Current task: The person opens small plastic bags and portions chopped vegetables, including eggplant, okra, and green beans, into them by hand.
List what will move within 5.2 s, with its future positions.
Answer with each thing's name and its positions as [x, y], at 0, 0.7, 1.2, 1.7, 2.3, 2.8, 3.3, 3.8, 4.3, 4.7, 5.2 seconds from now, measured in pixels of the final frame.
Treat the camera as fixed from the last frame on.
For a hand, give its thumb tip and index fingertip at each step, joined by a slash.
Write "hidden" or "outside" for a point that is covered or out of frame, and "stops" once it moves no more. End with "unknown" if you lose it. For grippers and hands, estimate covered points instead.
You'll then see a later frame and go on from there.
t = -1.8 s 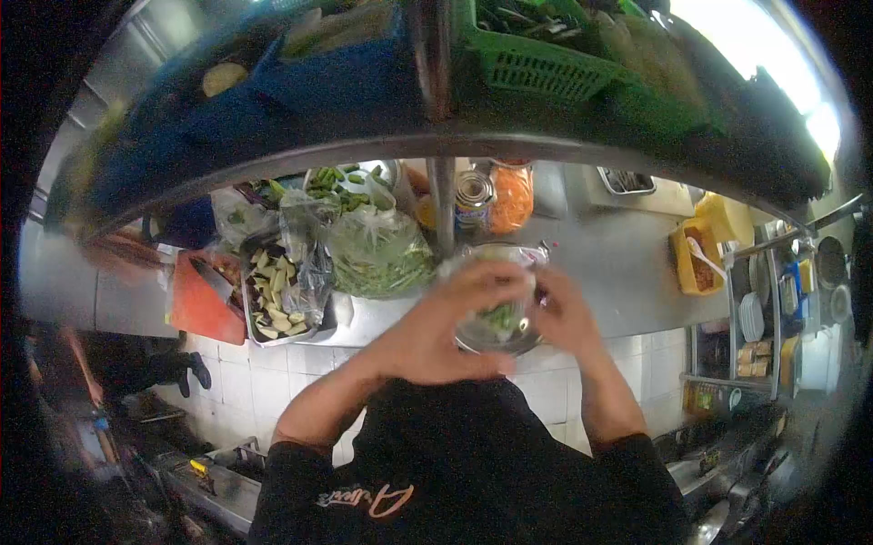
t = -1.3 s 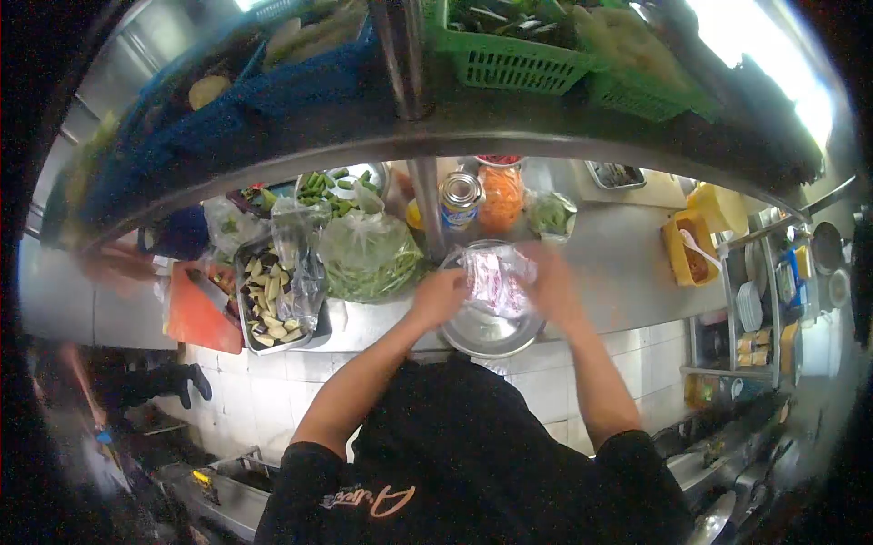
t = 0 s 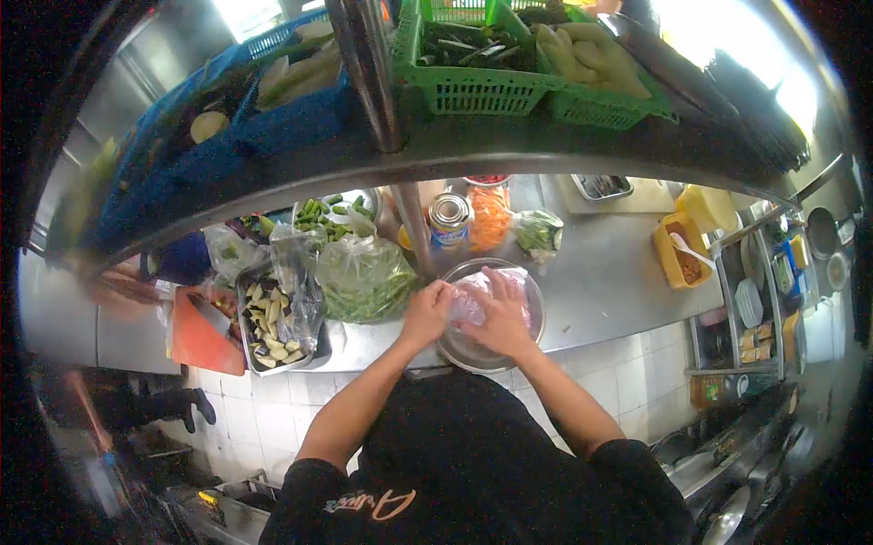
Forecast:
small clear plastic bag: [464, 302] [451, 303] [370, 317] [289, 383] [258, 422] [265, 351] [230, 359] [180, 338] [197, 329] [207, 317] [226, 295]
left hand: [449, 289]/[448, 291] [445, 299]/[442, 287] [327, 319]/[322, 292] [263, 400]/[262, 383] [246, 402]/[246, 408] [231, 353]/[236, 350] [211, 350]/[216, 351] [166, 335]/[169, 339] [187, 322]/[190, 327] [206, 303]/[212, 301] [221, 278]/[234, 274]
right hand: [468, 317]/[469, 287] [459, 317]/[460, 285] [470, 300]/[460, 270] [348, 337]/[345, 334] [279, 422]/[273, 405] [302, 331]/[294, 322] [248, 346]/[243, 337] [255, 342]/[241, 310] [260, 332]/[248, 304] [261, 324]/[253, 306] [253, 306]/[248, 295]

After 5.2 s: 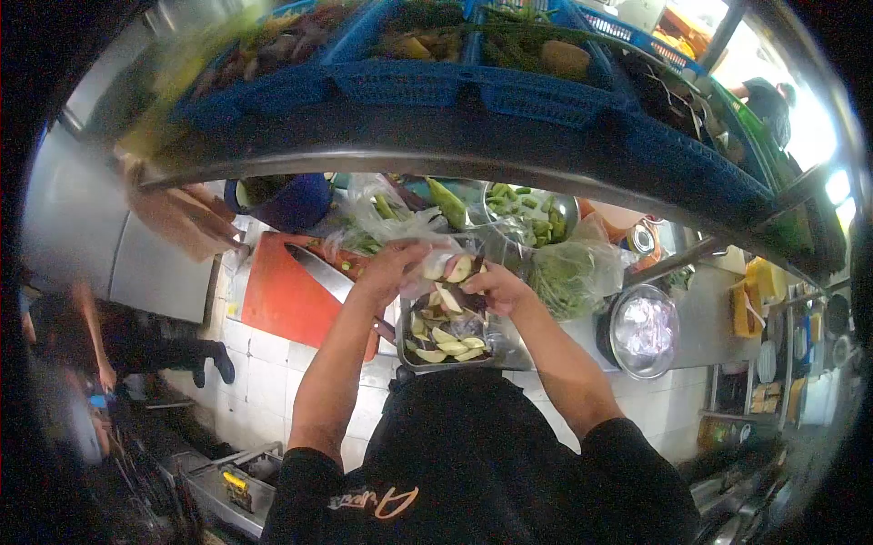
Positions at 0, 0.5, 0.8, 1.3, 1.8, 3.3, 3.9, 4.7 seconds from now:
small clear plastic bag: [428, 267] [437, 273] [424, 275] [426, 274] [429, 278] [424, 243] [428, 272] [446, 274]
handful of eggplant pieces: [454, 268] [472, 287] [460, 293] [457, 288] [436, 280] hidden [425, 274] [443, 277]
handful of chopped okra: hidden hidden hidden hidden [526, 228] hidden [533, 220] [551, 207]
left hand: [431, 245]/[444, 243] [449, 268]/[458, 260] [449, 279]/[456, 271] [442, 292]/[449, 275] [403, 281]/[406, 262] [385, 259]/[394, 216] [396, 290]/[404, 250] [419, 286]/[423, 250]
right hand: [468, 289]/[451, 272] [465, 280]/[462, 274] [460, 278]/[457, 273] [460, 281]/[457, 262] [462, 286]/[451, 269] [505, 223]/[498, 200] [536, 228]/[540, 208] [555, 195]/[554, 190]

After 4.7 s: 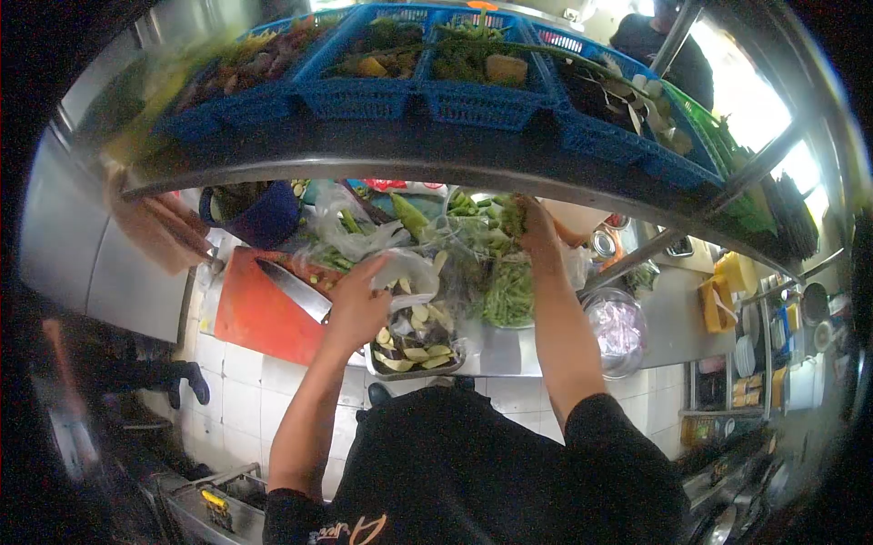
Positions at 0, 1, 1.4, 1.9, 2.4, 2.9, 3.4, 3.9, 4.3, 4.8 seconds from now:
small clear plastic bag: [406, 279] [409, 285] [394, 272] [385, 267] [385, 277] [423, 295] [405, 296] [379, 285] [417, 277] [410, 284]
large clear bag of green beans: [514, 290] [514, 290] [514, 290] [514, 290] [514, 290] [514, 290] [514, 290] [521, 293] [515, 291] [550, 291]
handful of chopped okra: [511, 218] [415, 275] [398, 293] [388, 289] [411, 298] [435, 306] [411, 313] hidden hidden hidden
left hand: [381, 291]/[384, 257] [388, 279]/[390, 250] [369, 275]/[372, 250] [360, 274]/[370, 238] [369, 267]/[373, 223] [428, 273]/[431, 272] [398, 289]/[404, 284] [379, 289]/[370, 284] [393, 263]/[391, 257] [392, 291]/[403, 270]
right hand: [514, 205]/[514, 201] [431, 268]/[424, 252] [473, 279]/[468, 268] [397, 329]/[402, 325] [386, 272]/[380, 233] [385, 277]/[367, 225] [414, 253]/[399, 211] [506, 248]/[505, 243] [490, 237]/[490, 233] [549, 221]/[548, 213]

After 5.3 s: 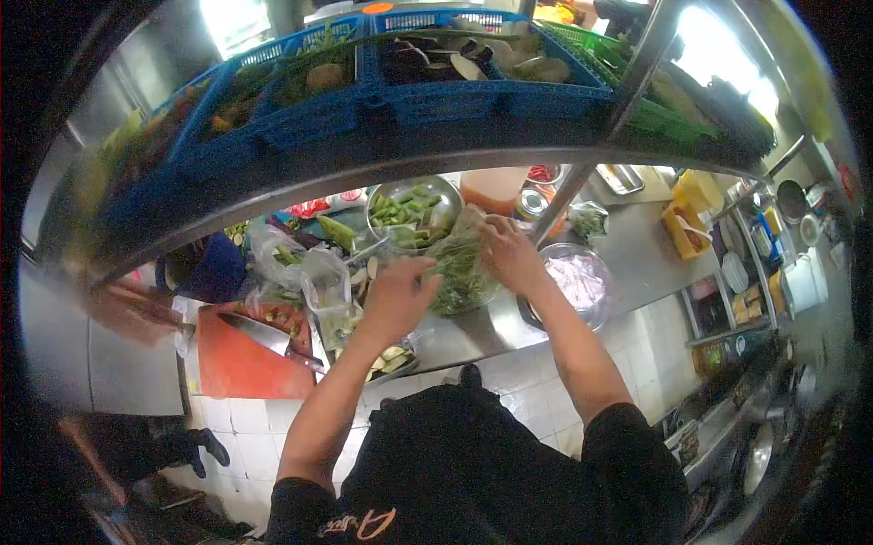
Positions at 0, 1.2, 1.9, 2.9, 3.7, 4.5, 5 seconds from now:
small clear plastic bag: [329, 293] [335, 295] [343, 298] [344, 298] [344, 307] [333, 319] [398, 375]
handful of green beans: hidden hidden [487, 233] [524, 199] [330, 296] hidden hidden
left hand: [433, 282]/[427, 265] [319, 284]/[315, 275] [327, 298]/[328, 272] [323, 306]/[323, 274] [315, 313]/[310, 275] [339, 330]/[325, 301] [409, 358]/[414, 354]
right hand: [486, 249]/[483, 242] [465, 259]/[459, 253] [493, 239]/[486, 233] [536, 210]/[531, 189] [347, 295]/[320, 273] [262, 314]/[262, 303] [399, 354]/[381, 329]

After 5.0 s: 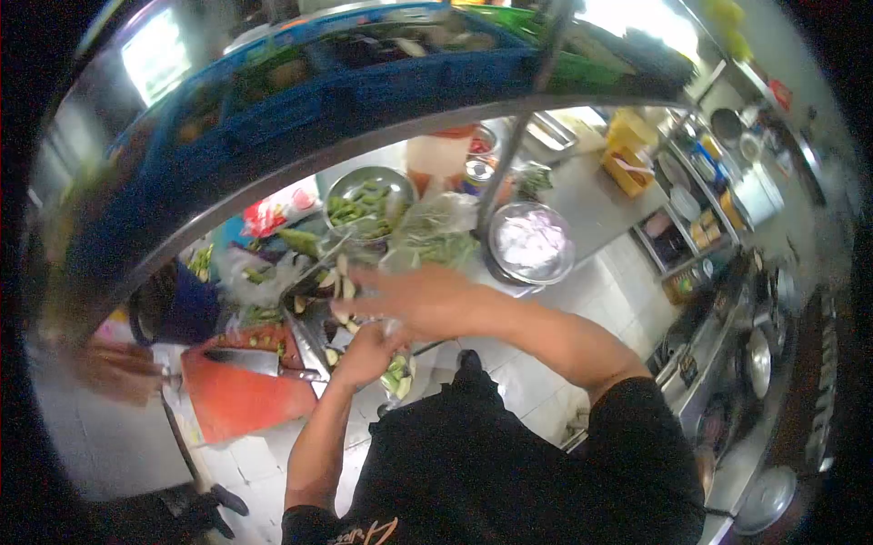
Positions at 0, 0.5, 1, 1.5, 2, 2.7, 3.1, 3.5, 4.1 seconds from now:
small clear plastic bag: [396, 357] [495, 314] [538, 301] [549, 313] [557, 193] [571, 190] stops
crumpled clear plastic bag: [370, 273] [370, 273] [370, 273] [370, 273] [370, 273] [371, 288] [394, 273] [343, 315] [325, 324]
left hand: [404, 332]/[407, 328] [564, 272]/[561, 265] [581, 275]/[579, 260] [593, 310]/[589, 279] [525, 251]/[514, 240] [396, 306]/[387, 301] [394, 289]/[396, 281] [320, 354]/[330, 349] [310, 361]/[311, 361]
right hand: [397, 322]/[374, 303] [575, 220]/[572, 206] [591, 251]/[587, 254] [591, 294]/[589, 277] [585, 173]/[586, 172] [535, 263]/[526, 257] [431, 299]/[427, 288] [351, 350]/[353, 342] [329, 340]/[335, 338]

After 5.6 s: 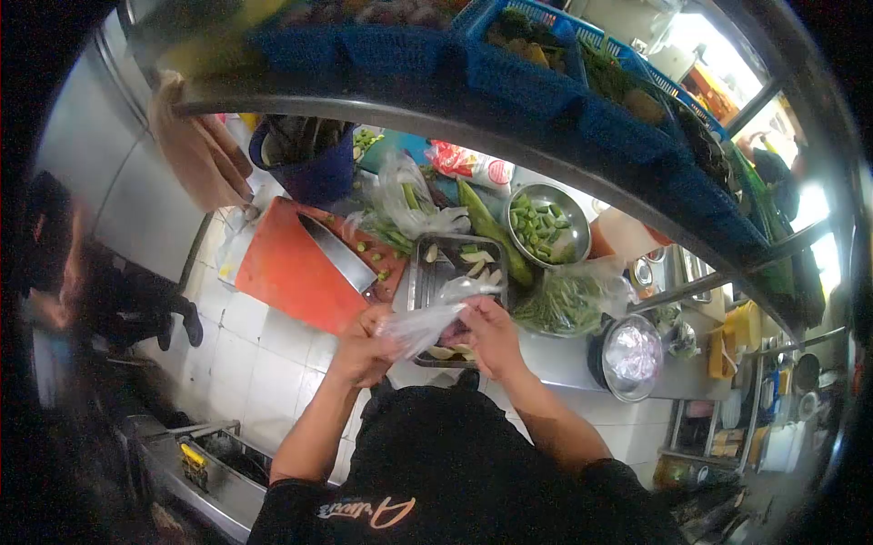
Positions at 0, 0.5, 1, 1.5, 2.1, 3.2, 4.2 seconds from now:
crumpled clear plastic bag: [430, 320] [389, 324] [404, 324] [421, 295] [428, 298] [477, 310] [477, 315]
handful of eggplant pieces: hidden [465, 291] [456, 306] [467, 317] [471, 294] [482, 360] [478, 352]
left hand: [403, 334]/[398, 334] [350, 315]/[351, 313] [369, 308]/[371, 316] [398, 272]/[398, 274] [408, 279]/[409, 281] [450, 336]/[452, 330] [454, 356]/[462, 334]
right hand: [464, 310]/[458, 308] [463, 301]/[471, 265] [459, 323]/[452, 292] [474, 336]/[453, 305] [468, 306]/[464, 283] [488, 341]/[476, 325] [488, 371]/[478, 335]

